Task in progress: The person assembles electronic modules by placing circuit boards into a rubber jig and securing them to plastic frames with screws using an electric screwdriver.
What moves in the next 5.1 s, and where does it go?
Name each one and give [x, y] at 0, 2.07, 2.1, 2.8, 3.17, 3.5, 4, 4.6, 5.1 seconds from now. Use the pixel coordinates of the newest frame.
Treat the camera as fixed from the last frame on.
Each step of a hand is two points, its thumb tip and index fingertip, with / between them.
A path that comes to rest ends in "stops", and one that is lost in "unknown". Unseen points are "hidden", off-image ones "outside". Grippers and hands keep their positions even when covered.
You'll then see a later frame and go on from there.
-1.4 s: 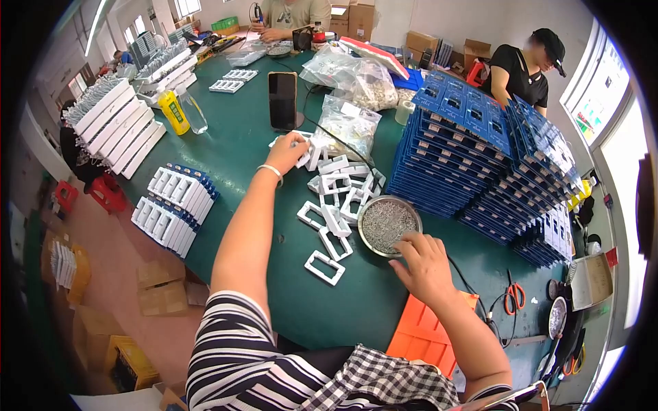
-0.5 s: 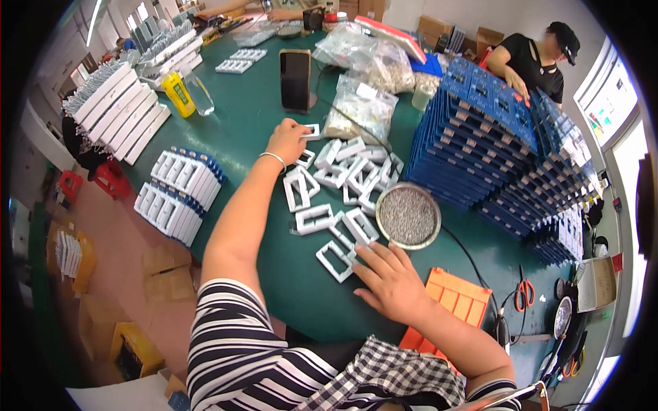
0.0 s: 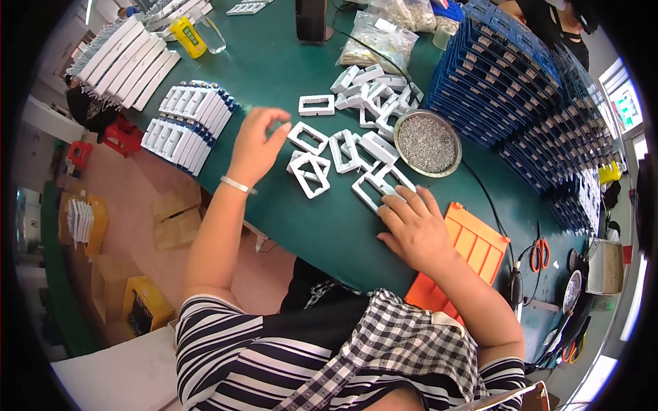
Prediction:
white plastic frame: [372, 192] [362, 233] [360, 234] [375, 238] [387, 243] [388, 244] [378, 244] [361, 243] [361, 248]
white plastic frame: [395, 181] [397, 249] [396, 249] [392, 245] [407, 250] [418, 254] [418, 254] [418, 254] [390, 258]
white plastic frame: [311, 176] [311, 176] [311, 176] [315, 166] [345, 212] [345, 242] [358, 248] [345, 247] [342, 248]
white plastic frame: [368, 156] [368, 156] [368, 156] [368, 156] [368, 156] [396, 184] [422, 246] [413, 264] [408, 260]
left hand: [290, 133]/[286, 117] [349, 258]/[366, 203] [348, 257]/[365, 203] [326, 180]/[315, 150] [351, 227]/[334, 190] [337, 266]/[328, 241] [351, 272]/[363, 216] [341, 268]/[358, 220] [338, 272]/[355, 219]
right hand: [384, 235]/[381, 212] [404, 270]/[402, 219] [403, 272]/[400, 220] [379, 264]/[383, 216] [394, 268]/[404, 223] [406, 205]/[415, 175] [424, 263]/[434, 224] [413, 290]/[423, 238] [397, 286]/[417, 225]

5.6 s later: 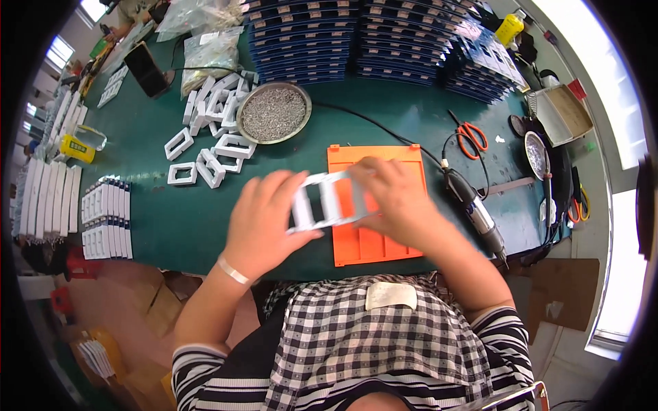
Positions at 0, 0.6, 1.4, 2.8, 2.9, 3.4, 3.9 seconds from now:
white plastic frame: [314, 202] [343, 184] [364, 179] stops
white plastic frame: [342, 197] [368, 180] [390, 179] stops
white plastic frame: [291, 213] [309, 201] [338, 184] [303, 184] stops
white plastic frame: [366, 193] [390, 180] [414, 178] stops
white plastic frame: [210, 167] [210, 167] [210, 167] [231, 229] [228, 231] [178, 240] [248, 229]
white plastic frame: [235, 146] [235, 146] [235, 146] [235, 146] [235, 146] [235, 146] [275, 201]
left hand: [307, 234]/[302, 175] [354, 215]/[351, 155] [345, 207]/[347, 156] [264, 253]/[213, 195] [263, 255]/[209, 198] [177, 262]/[168, 198] [262, 253]/[237, 205]
right hand: [364, 222]/[353, 170] [400, 208]/[400, 158] [434, 216]/[428, 165] [268, 243]/[265, 227] [268, 240]/[263, 229] [270, 298]/[274, 288] [298, 211]/[245, 186]

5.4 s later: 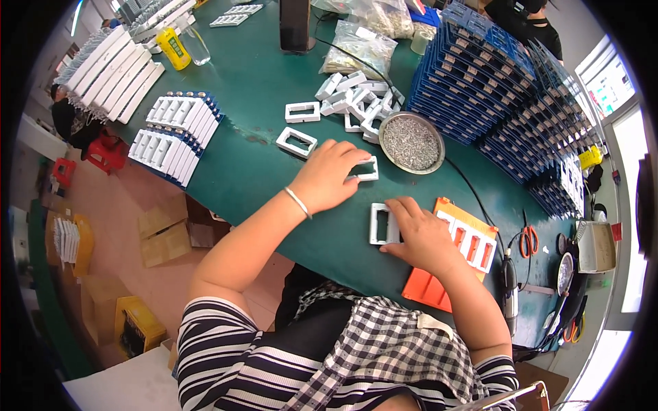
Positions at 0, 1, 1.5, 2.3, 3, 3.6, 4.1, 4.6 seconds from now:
white plastic frame: [382, 223] [369, 221] [378, 221] [381, 223] [377, 220] [463, 290] [453, 288] [449, 294]
white plastic frame: hidden hidden hidden hidden [402, 221] [480, 298] [470, 297] [477, 291]
white plastic frame: [363, 169] [354, 220] [354, 220] [354, 220] [352, 221] [443, 282] [433, 278] [428, 284]
white plastic frame: [296, 142] [303, 143] [325, 188] [332, 217] [331, 223] [429, 282] [421, 276] [420, 274]
left hand: [352, 177]/[365, 155] [313, 170]/[298, 123] [323, 218]/[328, 149] [334, 245]/[341, 184] [337, 248]/[339, 191] [423, 300]/[448, 258] [417, 299]/[440, 255] [410, 317]/[443, 276]
right hand: [387, 250]/[391, 203] [359, 248]/[362, 187] [360, 232]/[367, 188] [373, 249]/[372, 195] [401, 251]/[391, 192] [462, 310]/[479, 274] [447, 311]/[465, 271] [428, 313]/[455, 275]

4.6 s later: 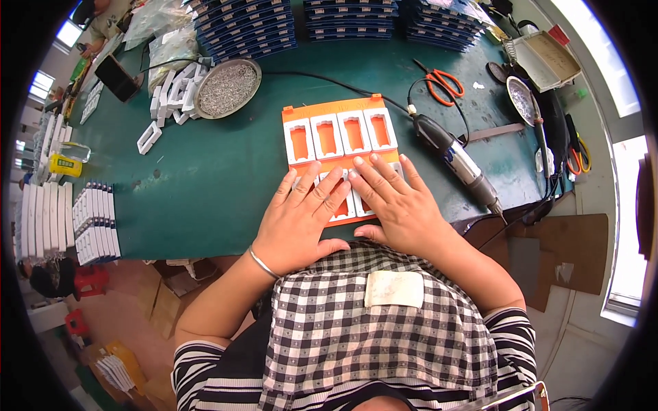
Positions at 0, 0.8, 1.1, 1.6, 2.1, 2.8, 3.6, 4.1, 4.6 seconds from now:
blue circuit board panel: outside outside outside outside outside outside outside [363, 64] [353, 127]
left hand: [344, 246]/[345, 183] [351, 245]/[353, 179] [338, 228]/[359, 193] [153, 133]/[136, 123] [183, 101]/[166, 84] outside [126, 5]/outside [246, 14]/[260, 2] [298, 173]/[301, 152]
right hand: [359, 231]/[358, 173] [354, 236]/[356, 176] [359, 236]/[358, 174] [359, 217]/[354, 163] [393, 164]/[381, 111] outside [391, 34]/[352, 49] [419, 116]/[391, 127] [426, 152]/[421, 156]

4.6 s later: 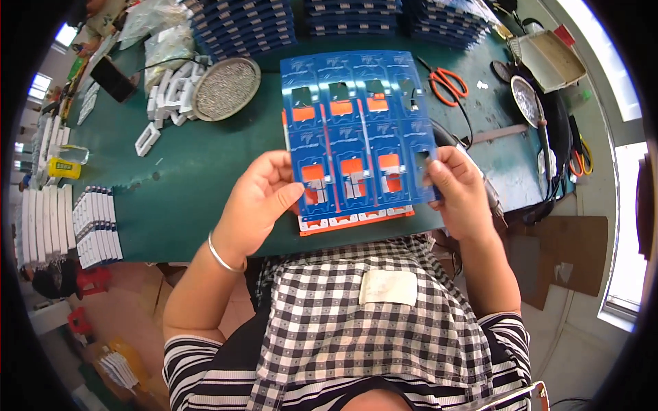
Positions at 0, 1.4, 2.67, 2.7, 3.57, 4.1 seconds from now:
orange rubber jig: [355, 221] [349, 173] [340, 181] [340, 181] [322, 180] [329, 193]
blue circuit board panel: [357, 134] [347, 166] [339, 172] [339, 172] [328, 169] [335, 182]
left hand: [301, 181]/[304, 159] [315, 256]/[287, 194] [298, 248]/[297, 212] [298, 248]/[297, 212] [288, 248]/[278, 215] [278, 245]/[251, 193]
right hand: [430, 159]/[425, 163] [408, 238]/[420, 172] [388, 239]/[391, 203] [388, 239]/[391, 203] [377, 238]/[383, 201] [535, 159]/[550, 148]

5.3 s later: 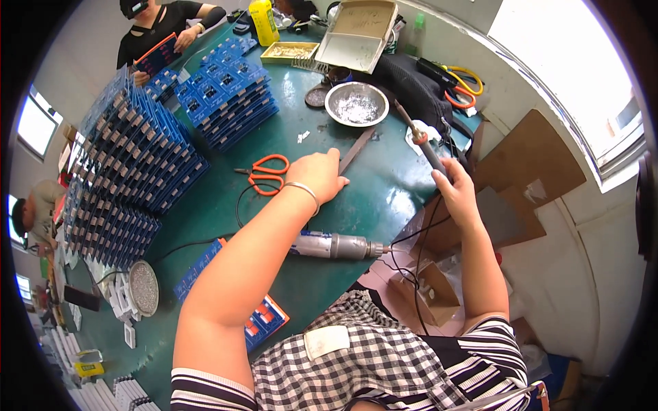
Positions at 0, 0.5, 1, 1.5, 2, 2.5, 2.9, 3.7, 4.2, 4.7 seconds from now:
soldering iron: [424, 145] [404, 143] [366, 139] [411, 122] [406, 124] [419, 113] [432, 117] [427, 115] [416, 114] [337, 113]
flat metal file: [353, 153] [328, 171] [305, 151] [300, 156] stops
metal bowl of solder scraps: [357, 105] [357, 105] [357, 105] [353, 104] [342, 115] [339, 125] stops
soldering iron stand with coil: [324, 87] [324, 87] [324, 87] [324, 87] [324, 87] [324, 87] [328, 84] [335, 111] stops
left hand: [345, 180]/[327, 165] [331, 176]/[316, 172] [319, 153]/[301, 155] [343, 131]/[340, 119] [327, 141]/[324, 138] [320, 74]/[317, 60] [307, 63]/[308, 62] [308, 87]/[311, 75] [315, 92]/[314, 74] [250, 125]/[253, 105]
right hand: [432, 173]/[435, 165] [415, 173]/[420, 164] [388, 162]/[390, 148] [407, 154]/[410, 150] [398, 159]/[405, 159] [401, 140]/[407, 146] [407, 144]/[411, 147] [404, 140]/[410, 146] [413, 140]/[409, 146] [357, 130]/[363, 121]

